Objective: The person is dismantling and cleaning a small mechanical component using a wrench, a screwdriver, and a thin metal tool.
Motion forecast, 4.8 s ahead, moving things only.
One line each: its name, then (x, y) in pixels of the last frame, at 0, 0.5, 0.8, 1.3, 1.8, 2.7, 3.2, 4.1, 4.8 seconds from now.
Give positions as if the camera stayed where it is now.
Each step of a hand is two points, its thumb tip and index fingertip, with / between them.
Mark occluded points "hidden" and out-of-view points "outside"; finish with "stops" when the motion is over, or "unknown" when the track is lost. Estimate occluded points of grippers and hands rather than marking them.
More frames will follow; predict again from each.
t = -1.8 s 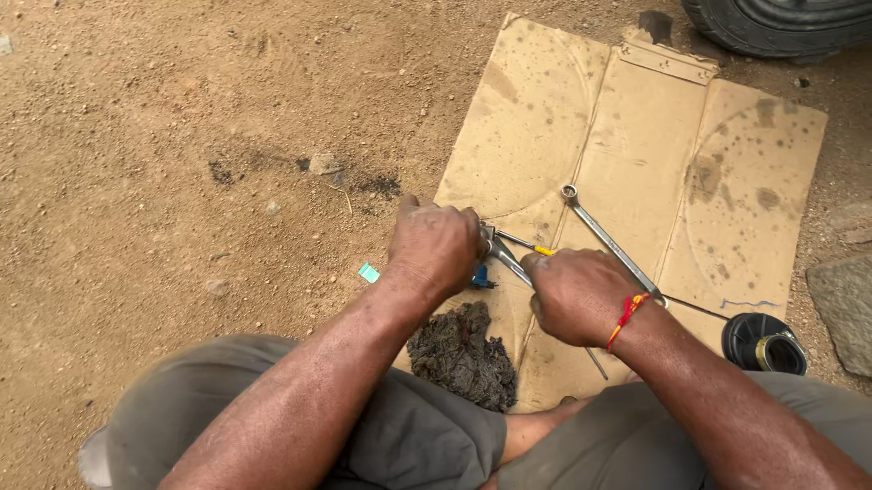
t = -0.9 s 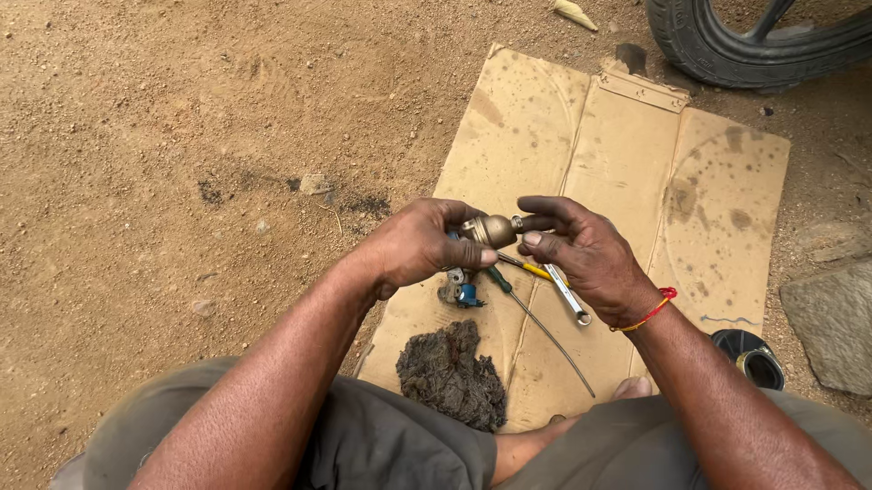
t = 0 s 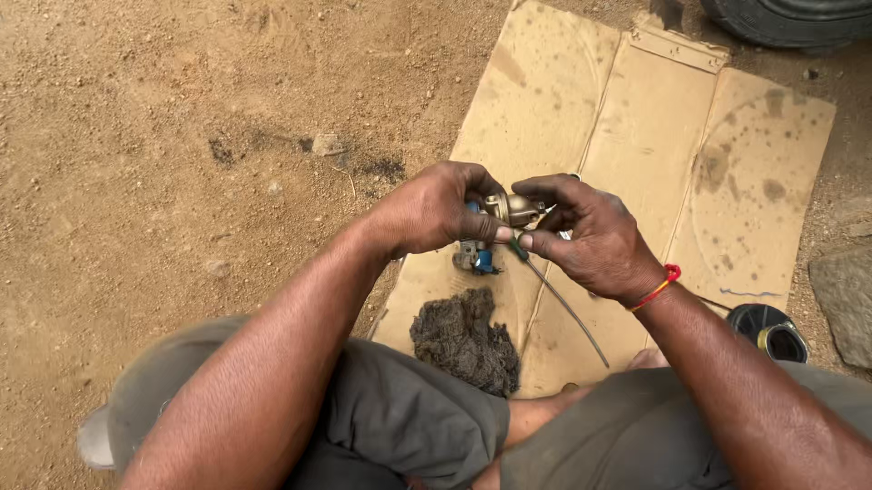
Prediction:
brass domed valve component: (507, 210) (512, 209) (515, 209) (516, 205) (516, 204) (526, 215) (522, 212) stops
left hand: (511, 250)/(498, 211) (509, 242)/(506, 191) (505, 236)/(516, 186) (515, 235)/(511, 187) (514, 236)/(513, 189) (525, 235)/(518, 210) (529, 240)/(510, 211) (522, 230)/(516, 192) (520, 234)/(515, 196)
right hand: (522, 245)/(519, 198) (530, 228)/(522, 202) (533, 222)/(521, 204) (533, 224)/(526, 194) (535, 227)/(527, 192) (538, 230)/(528, 206) (539, 219)/(529, 211) (554, 200)/(523, 197) (545, 205)/(517, 205)

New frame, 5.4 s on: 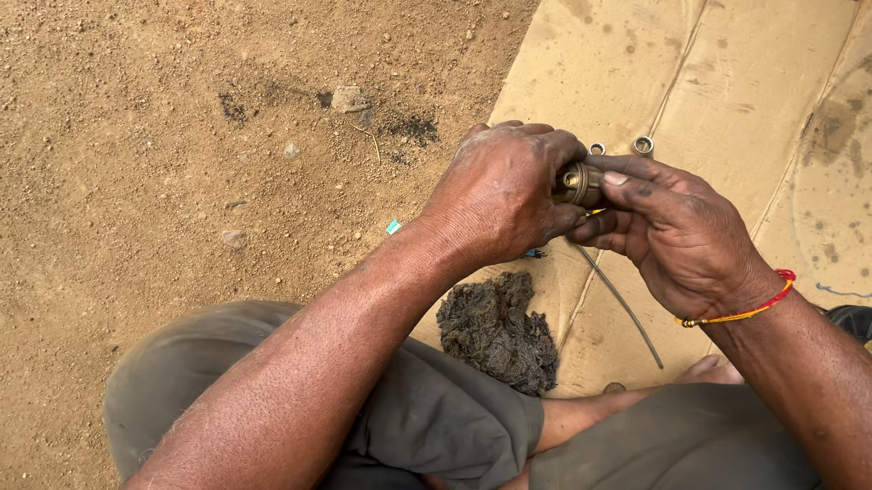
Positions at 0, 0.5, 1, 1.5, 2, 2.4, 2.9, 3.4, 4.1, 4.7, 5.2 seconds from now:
brass domed valve component: (578, 184) (576, 183) (577, 185) (578, 183) (579, 182) (577, 184) (575, 183) (562, 154) (539, 150) (539, 129) (551, 130)
shorter silver ring wrench: hidden hidden hidden hidden hidden hidden hidden (645, 220) (618, 190) (678, 207) (656, 208)
left hand: (576, 218)/(573, 168) (578, 218)/(568, 169) (576, 217)/(569, 170) (579, 217)/(567, 170) (579, 218)/(569, 173) (583, 216)/(568, 173) (586, 228)/(563, 177) (569, 185)/(550, 142) (543, 183)/(525, 137) (552, 164)/(531, 107) (566, 170)/(548, 107)
right hand: (616, 179)/(580, 173) (613, 179)/(577, 175) (612, 178)/(577, 179) (615, 177)/(576, 175) (617, 176)/(581, 172) (615, 177)/(580, 172) (610, 173)/(575, 172) (745, 133)/(740, 130) (620, 188)/(635, 185) (623, 163)/(614, 145) (622, 143)/(591, 164)

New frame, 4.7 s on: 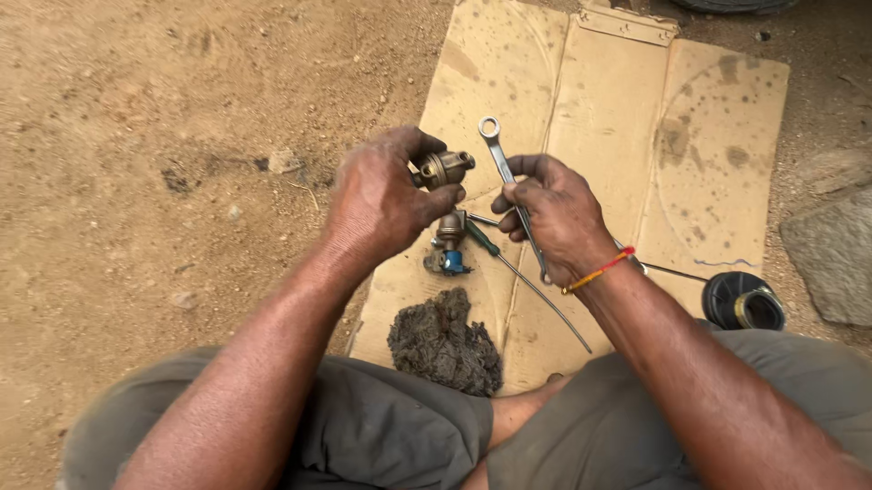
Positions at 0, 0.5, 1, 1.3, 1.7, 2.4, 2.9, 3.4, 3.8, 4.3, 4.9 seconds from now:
brass domed valve component: (441, 170) (450, 169) (460, 181) (462, 180) (443, 169) (454, 177) (452, 178) (448, 171) (446, 189) (446, 181) (439, 186)
shorter silver ring wrench: (518, 201) (507, 210) (494, 194) (506, 205) (509, 205) (498, 231) (509, 233) (496, 177) (482, 185) (504, 219) (508, 210)
left hand: (455, 195)/(433, 154) (466, 198)/(445, 153) (471, 213)/(458, 163) (472, 212)/(454, 168) (461, 194)/(446, 154) (464, 202)/(459, 155) (461, 202)/(451, 158) (465, 195)/(453, 164) (478, 222)/(454, 193) (460, 201)/(444, 180) (455, 216)/(437, 196)
right hand: (514, 189)/(506, 176) (512, 174)/(492, 194) (514, 154)/(495, 186) (510, 153)/(492, 187) (519, 160)/(503, 172) (500, 162)/(480, 183) (502, 169)/(487, 185) (493, 160)/(484, 175) (487, 171)/(479, 187) (493, 168)/(484, 180) (492, 166)/(482, 179)

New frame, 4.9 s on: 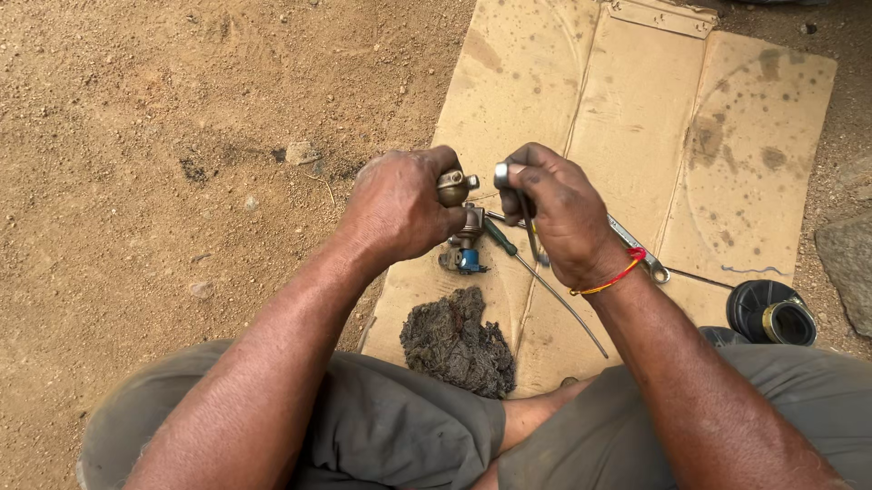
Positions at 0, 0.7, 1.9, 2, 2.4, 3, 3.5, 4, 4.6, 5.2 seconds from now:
brass domed valve component: (452, 188) (457, 213) (461, 203) (456, 195) (461, 203) (450, 197) (443, 198) (435, 205) (435, 207) (448, 210)
shorter silver ring wrench: (526, 218) (484, 212) (546, 180) (640, 222) (581, 209) stops
yellow-handled screwdriver: (538, 233) (538, 233) (538, 233) (538, 233) (534, 232) (527, 161) (512, 192) (494, 215) (456, 264) (476, 239)
left hand: (468, 220)/(450, 198) (469, 252)/(466, 225) (470, 241)/(464, 212) (476, 230)/(461, 205) (476, 243)/(468, 205) (466, 228)/(458, 194) (469, 226)/(450, 190) (462, 224)/(446, 196) (455, 236)/(443, 205) (460, 243)/(452, 215)
right hand: (509, 169)/(498, 183) (486, 205)/(482, 205) (542, 177)/(549, 181) (560, 181)/(572, 182) (529, 229)/(540, 216) (548, 156)/(568, 135) (524, 192)/(533, 185) (483, 201)/(487, 196) (455, 230)/(453, 219) (459, 216)/(461, 208)

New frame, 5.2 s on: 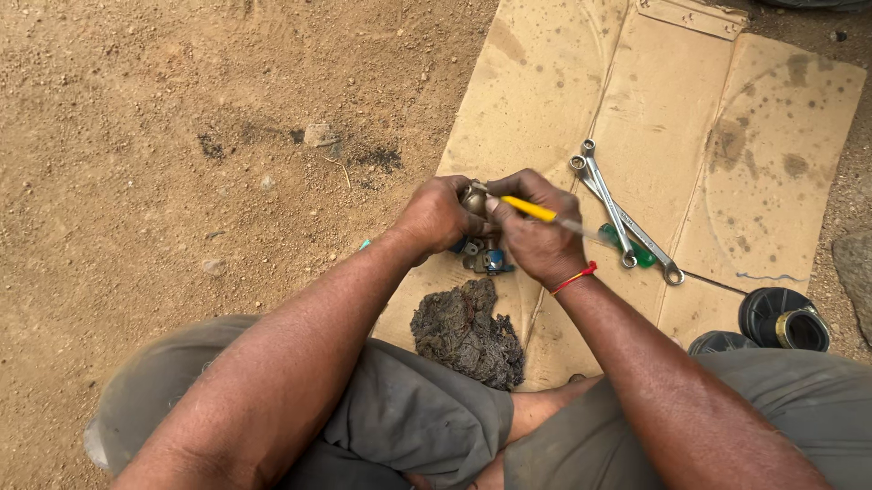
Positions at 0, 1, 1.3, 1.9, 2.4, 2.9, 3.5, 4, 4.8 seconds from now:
brass domed valve component: (474, 199) (475, 197) (469, 200) (466, 202) (465, 204) (462, 204) (464, 200) (469, 198) (463, 216)
yellow-handled screwdriver: (529, 208) (535, 211) (524, 217) (510, 232) (512, 228) (509, 227) (512, 223) (523, 212) (533, 197)
left hand: (485, 231)/(478, 203) (483, 226)/(476, 201) (477, 224)/(475, 194) (474, 225)/(459, 210) (475, 224)/(459, 207) (475, 226)/(459, 210) (474, 227)/(459, 210) (476, 229)/(462, 206) (468, 238)/(455, 203)
right hand: (487, 203)/(489, 196) (489, 203)/(491, 200) (479, 211)/(484, 206) (476, 220)/(483, 211) (478, 216)/(484, 210) (474, 215)/(482, 209) (478, 212)/(483, 205) (480, 207)/(489, 208) (487, 205)/(499, 201)

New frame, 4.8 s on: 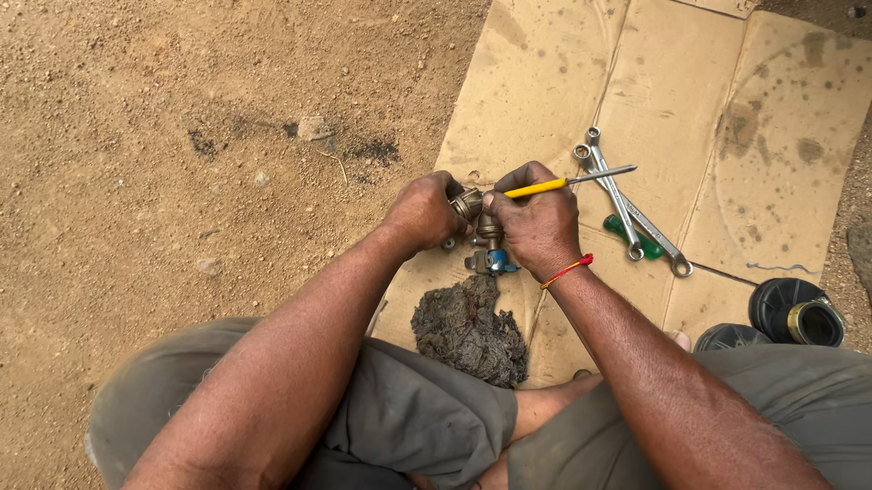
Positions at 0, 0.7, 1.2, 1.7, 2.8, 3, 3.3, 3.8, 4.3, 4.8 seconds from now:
yellow-handled screwdriver: (535, 188) (532, 192) (532, 189) (527, 187) (553, 170) (539, 174) (552, 167) (530, 183) (538, 174) (538, 184)
left hand: (470, 230)/(457, 194) (468, 229)/(466, 203) (476, 221)/(463, 193) (472, 228)/(460, 197) (464, 232)/(451, 204) (469, 234)/(452, 201) (466, 217)/(456, 199) (479, 208)/(457, 189) (465, 227)/(453, 195) (470, 220)/(455, 194)
right hand: (489, 196)/(502, 192) (485, 198)/(500, 194) (485, 199)/(501, 196) (485, 199)/(501, 198) (512, 180)/(523, 174) (498, 194)/(507, 189) (502, 185)/(512, 177) (499, 193)/(507, 190) stops

